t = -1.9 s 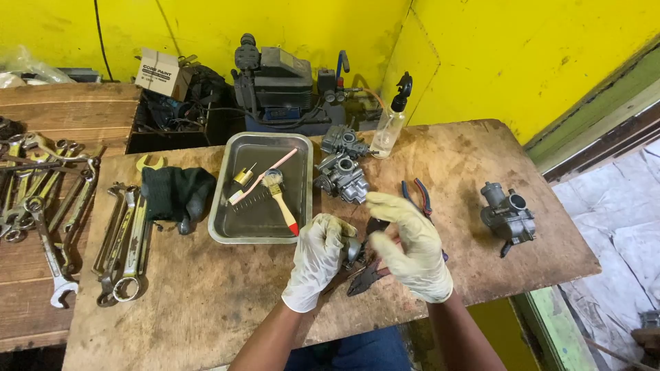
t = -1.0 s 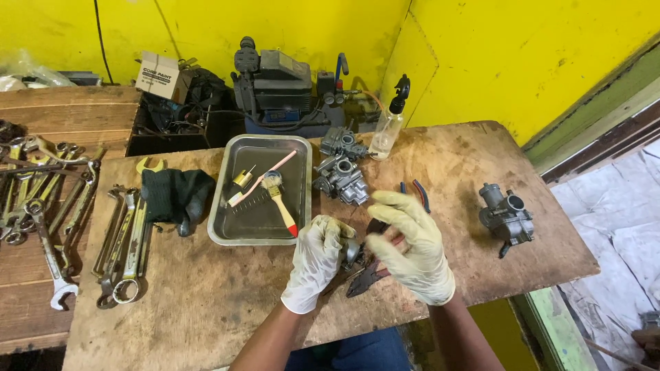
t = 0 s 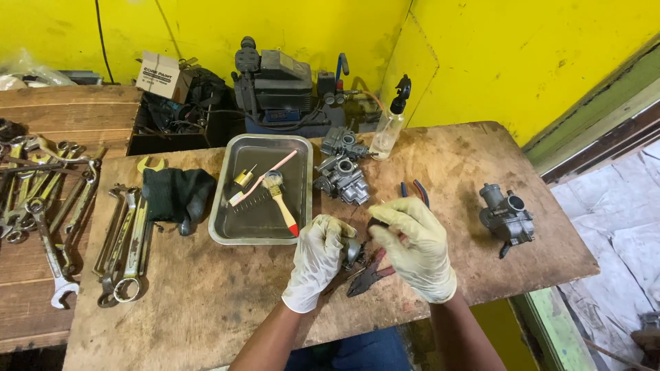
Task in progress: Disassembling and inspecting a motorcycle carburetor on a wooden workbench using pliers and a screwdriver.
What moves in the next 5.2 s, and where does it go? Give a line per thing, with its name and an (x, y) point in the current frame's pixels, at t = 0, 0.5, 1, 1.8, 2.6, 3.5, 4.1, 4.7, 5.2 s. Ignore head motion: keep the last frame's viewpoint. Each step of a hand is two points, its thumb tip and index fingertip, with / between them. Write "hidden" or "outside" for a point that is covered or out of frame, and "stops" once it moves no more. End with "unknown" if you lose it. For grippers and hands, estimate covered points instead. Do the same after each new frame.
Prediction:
stubby dark-handled screwdriver: (375, 227) (376, 226) (377, 224) (389, 243) (383, 246) (384, 249) (386, 249) (378, 215) (365, 209)
left hand: (338, 227)/(351, 238) (338, 226)/(349, 238) (340, 226)/(350, 237) (338, 227)/(349, 238) (338, 228)/(350, 240) (337, 227)/(350, 240) (338, 227)/(350, 239) (335, 226)/(346, 238) (337, 225)/(336, 240)
right hand: (372, 226)/(375, 211) (368, 231)/(371, 209) (381, 217)/(373, 202) (365, 251)/(367, 237) (364, 252)/(364, 245) (364, 250)/(363, 245) (364, 247)/(364, 245) (356, 219)/(353, 208) (339, 207)/(339, 197)

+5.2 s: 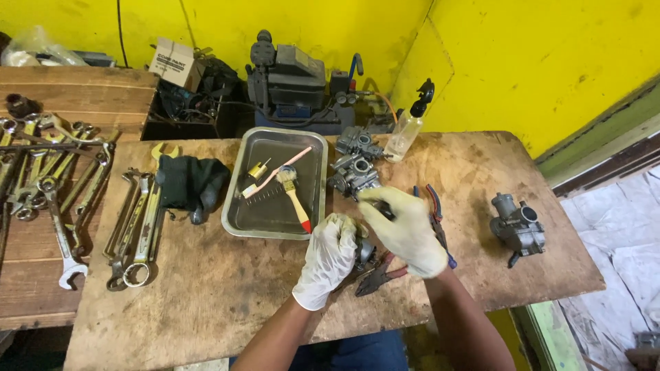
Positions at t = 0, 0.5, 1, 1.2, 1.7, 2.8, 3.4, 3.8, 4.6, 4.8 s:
stubby dark-handled screwdriver: (384, 209) (390, 278) (385, 273) (399, 269) (405, 237) (395, 242) (396, 238) (402, 241) (387, 270) (388, 270)
left hand: (353, 223)/(351, 238) (349, 226)/(361, 229) (357, 238)/(359, 224) (359, 239)/(361, 225) (357, 231)/(361, 230) (360, 230)/(362, 231) (358, 231)/(361, 231) (360, 230)/(362, 231) (360, 235)/(361, 228) (359, 235)/(359, 226)
right hand: (357, 206)/(357, 195) (367, 267)/(377, 261) (372, 257)/(374, 261) (378, 266)/(376, 254) (419, 227)/(413, 219) (396, 246)/(395, 229) (398, 234)/(396, 218) (412, 233)/(396, 225) (373, 256)/(375, 258) (372, 256)/(374, 259)

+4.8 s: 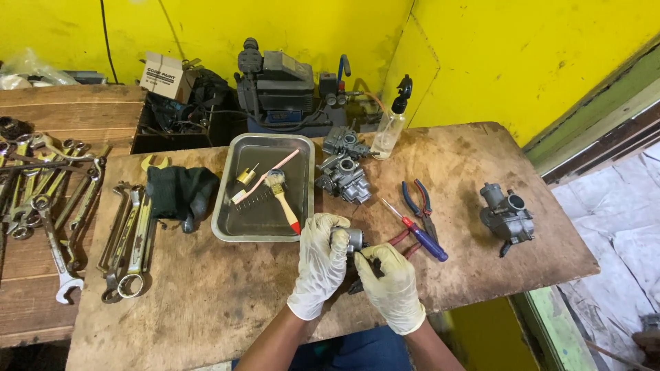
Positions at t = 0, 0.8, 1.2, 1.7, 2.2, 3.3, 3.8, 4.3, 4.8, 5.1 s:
stubby dark-handled screwdriver: (375, 266) (376, 266) (375, 266) (377, 265) (374, 265) (377, 265) (373, 266) (374, 266) (369, 220) (324, 194)
right hand: (359, 253)/(362, 256) (359, 256)/(364, 253) (359, 253)/(363, 255) (358, 253)/(366, 256) (361, 255)/(361, 252) (359, 254)/(363, 255) (362, 256)/(362, 255) (364, 256)/(363, 254) (345, 221)/(342, 212) (311, 190)/(304, 179)

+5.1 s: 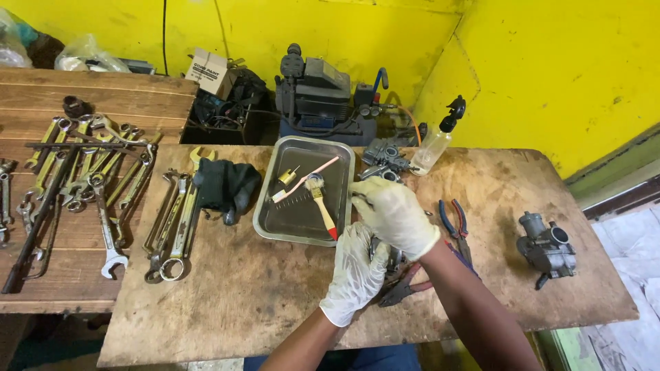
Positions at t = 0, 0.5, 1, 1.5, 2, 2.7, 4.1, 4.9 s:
stubby dark-handled screwdriver: (369, 204) (413, 276) hidden hidden hidden (460, 251) (423, 247) (430, 251)
left hand: (385, 240)/(383, 232) (367, 236)/(389, 229) (361, 229)/(392, 227) (351, 224)/(383, 225) (347, 232)/(380, 220) (370, 230)/(388, 222) stops
right hand: (357, 199)/(350, 187) (391, 288)/(400, 242) (399, 265)/(399, 235) (398, 270)/(402, 233) (379, 258)/(394, 231) (479, 248)/(461, 242) (423, 244)/(417, 229) (432, 247)/(429, 232)

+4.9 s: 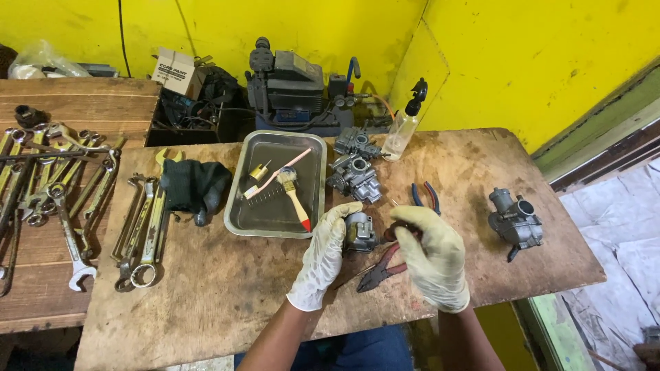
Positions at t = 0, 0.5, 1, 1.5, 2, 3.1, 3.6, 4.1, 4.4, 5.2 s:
stubby dark-handled screwdriver: (396, 231) (390, 232) (393, 229) (391, 233) (395, 230) (389, 257) (424, 235) (414, 225) (412, 222) (409, 226)
right hand: (399, 227)/(394, 213) (377, 244)/(386, 214) (401, 231)/(394, 211) (380, 232)/(382, 218) (405, 226)/(393, 211) (376, 245)/(376, 247) (425, 244)/(413, 218) (419, 222)/(424, 201) (415, 220)/(421, 199) (409, 227)/(411, 207)

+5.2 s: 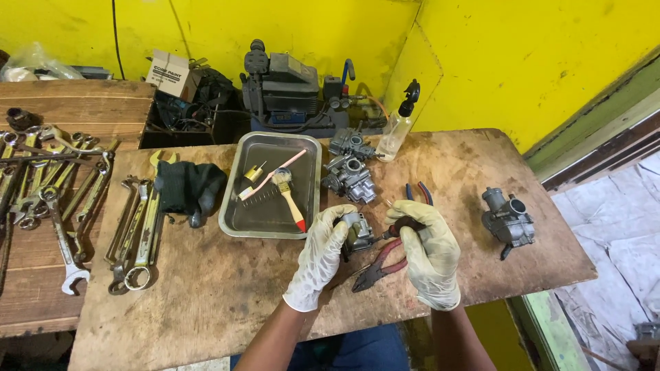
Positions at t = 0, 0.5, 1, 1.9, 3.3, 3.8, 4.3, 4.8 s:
stubby dark-handled screwdriver: (402, 226) (391, 225) (395, 226) (392, 250) stops
right hand: (403, 227)/(404, 206) (379, 228)/(391, 204) (401, 223)/(396, 207) (366, 244)/(374, 242) (377, 242)/(374, 242) (374, 244)/(374, 242) stops

